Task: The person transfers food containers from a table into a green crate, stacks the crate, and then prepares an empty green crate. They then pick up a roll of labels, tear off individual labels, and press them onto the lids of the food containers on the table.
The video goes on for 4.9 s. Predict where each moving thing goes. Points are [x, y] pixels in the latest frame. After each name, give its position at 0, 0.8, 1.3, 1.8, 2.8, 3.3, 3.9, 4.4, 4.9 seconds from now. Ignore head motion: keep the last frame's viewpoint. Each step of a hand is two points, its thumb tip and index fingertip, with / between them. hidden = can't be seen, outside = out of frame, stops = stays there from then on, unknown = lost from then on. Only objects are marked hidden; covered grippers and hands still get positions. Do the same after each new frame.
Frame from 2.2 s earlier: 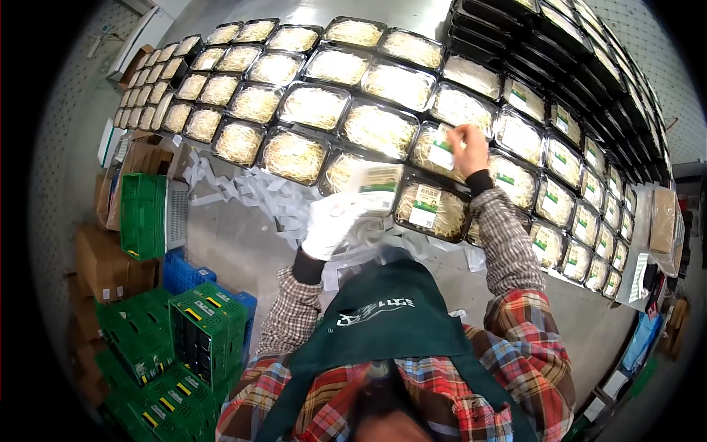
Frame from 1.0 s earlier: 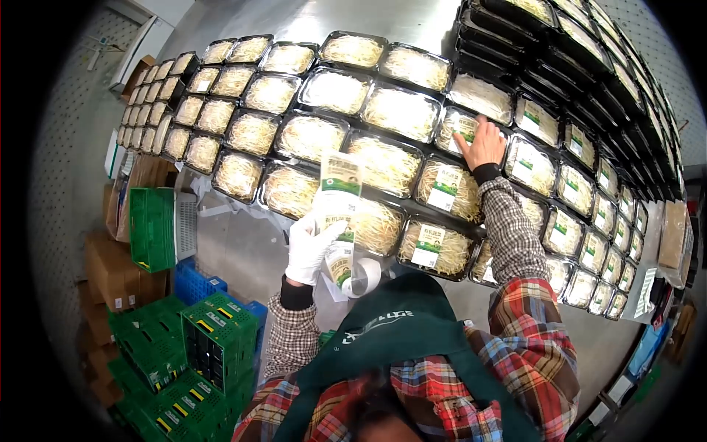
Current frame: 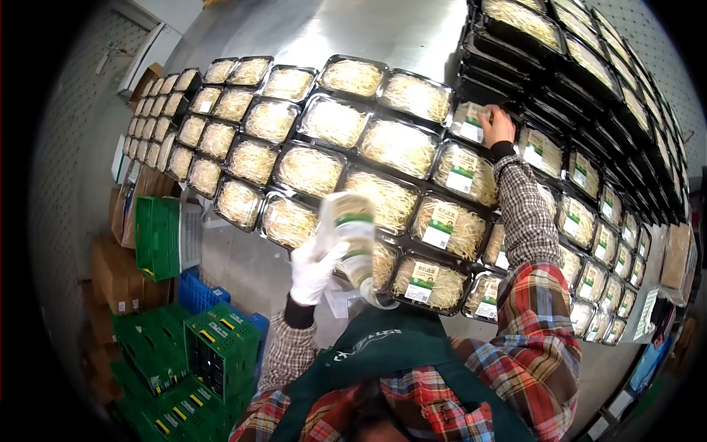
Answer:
long strip of green and white labels: [351, 232] [257, 317] [170, 267] [146, 252] [179, 296] [217, 248] [169, 329] [126, 351] [140, 356]
green and white label: hidden [343, 274] [369, 246] [337, 245] [344, 257] stops
green and white label: hidden hidden hidden hidden [210, 277] [352, 185] [360, 198] stops
left hand: [344, 249]/[340, 234] [264, 312]/[260, 303] [168, 265]/[171, 260] [139, 259]/[139, 251] [186, 293]/[181, 287] [219, 253]/[218, 245] [154, 319]/[155, 316] [109, 370]/[102, 363] [114, 372]/[110, 371]
right hand: [480, 113]/[489, 107] [269, 316]/[255, 315] [340, 259]/[348, 251] [269, 278]/[274, 254] [183, 298]/[174, 294] [336, 197]/[345, 189] [353, 225]/[367, 205] [267, 310]/[253, 285] [272, 313]/[273, 305]

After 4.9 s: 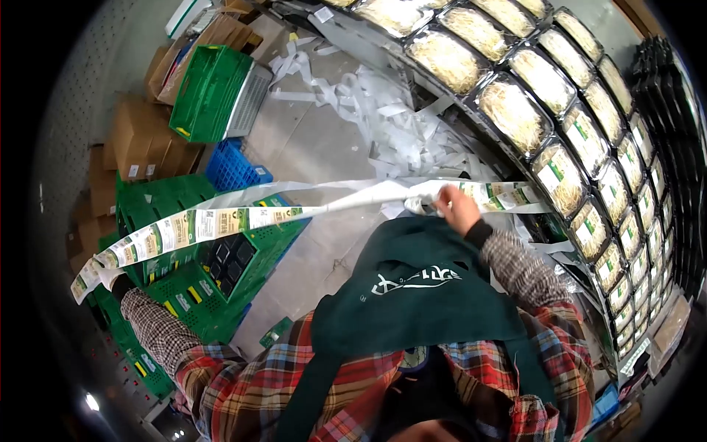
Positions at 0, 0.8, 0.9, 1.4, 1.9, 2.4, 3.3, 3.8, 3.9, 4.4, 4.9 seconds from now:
long strip of green and white labels: [166, 234] [158, 306] [177, 240] [455, 164] [483, 169] [492, 196] [559, 163] [556, 90] [557, 83] [611, 93] [577, 93]
green and white label: hidden hidden hidden hidden hidden hidden [554, 146] [596, 103] stops
left hand: [104, 258]/[98, 255] [122, 290]/[123, 283] [180, 224]/[188, 217] [461, 180]/[475, 185] [481, 186]/[487, 187] [485, 199]/[485, 194] [552, 135]/[551, 128] [564, 101]/[557, 99] [560, 92]/[554, 96] [610, 77]/[604, 72] [571, 98]/[565, 96]
right hand: [436, 205]/[442, 195] [466, 142]/[463, 140] [462, 142]/[460, 140] [499, 193]/[504, 176] [517, 218]/[515, 202] [532, 227]/[520, 222] [585, 164]/[593, 159] [604, 99]/[613, 103] [601, 98]/[618, 95] [627, 83]/[633, 74] [612, 75]/[625, 73]

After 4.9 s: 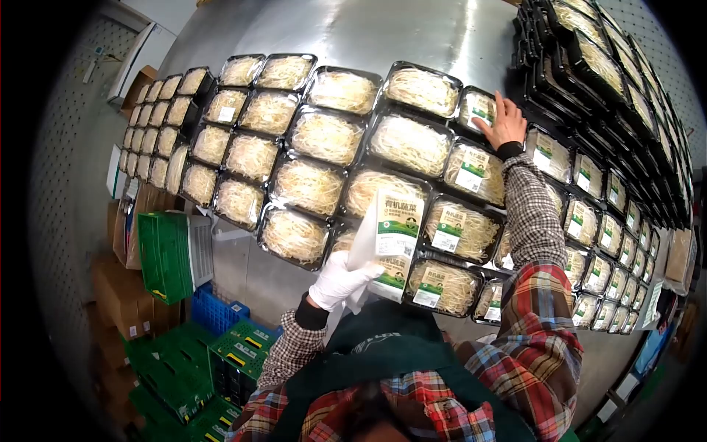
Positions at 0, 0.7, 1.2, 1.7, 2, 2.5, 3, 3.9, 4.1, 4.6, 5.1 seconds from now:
long strip of green and white labels: [395, 243] [316, 342] [238, 298] [247, 314] [301, 291] [295, 260] [316, 246] [309, 207] [311, 203] [325, 172] [184, 265]
green and white label: hidden [345, 324] [351, 258] stops
green and white label: hidden hidden hidden [264, 296] [370, 183] [373, 198] stops
green and white label: hidden hidden hidden hidden hidden [319, 232] [375, 132] [399, 138] stops
green and white label: hidden hidden hidden hidden hidden hidden hidden [319, 185] [321, 180] [351, 104] [403, 83]
left hand: [380, 269]/[382, 255] [340, 344]/[335, 321] [238, 317]/[244, 305] [257, 303]/[259, 292] [291, 309]/[299, 295] [291, 255]/[298, 237] [313, 235]/[321, 223] [303, 227]/[315, 220] [305, 223]/[314, 209] [322, 201]/[320, 197] [165, 258]/[172, 254]
right hand: [477, 118]/[495, 99] [306, 352]/[293, 353] [341, 265]/[354, 247] [247, 320]/[234, 318] [367, 189]/[373, 187] [307, 240]/[303, 227] [359, 134]/[363, 121] [387, 139]/[406, 119] [335, 169]/[345, 142] [362, 93]/[363, 85] [402, 97]/[417, 76]

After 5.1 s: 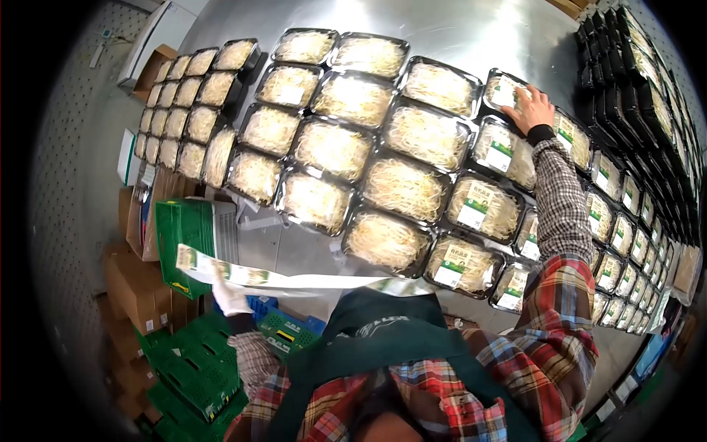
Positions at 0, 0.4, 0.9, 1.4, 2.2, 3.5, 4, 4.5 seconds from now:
long strip of green and white labels: [237, 274] [190, 249] [223, 299] [201, 223] [226, 262] [273, 202] [272, 182] [305, 196]
green and white label: hidden hidden [224, 285] [362, 238] stops
green and white label: hidden hidden hidden hidden [261, 248] hidden [363, 187] hidden
green and white label: hidden hidden hidden hidden hidden [271, 200] [404, 128] [362, 132]
left hand: [214, 267]/[220, 261] [186, 247]/[189, 242] [226, 280]/[227, 279] [191, 224]/[193, 218] [238, 270]/[244, 252] [273, 212]/[273, 186] [280, 202]/[280, 191] [313, 191]/[320, 172]
right hand: [506, 108]/[520, 89] [289, 238]/[295, 191] [226, 302]/[211, 298] [365, 234]/[374, 223] [232, 281]/[222, 266] [286, 202]/[284, 188] [412, 112]/[420, 109] [319, 158]/[323, 145]

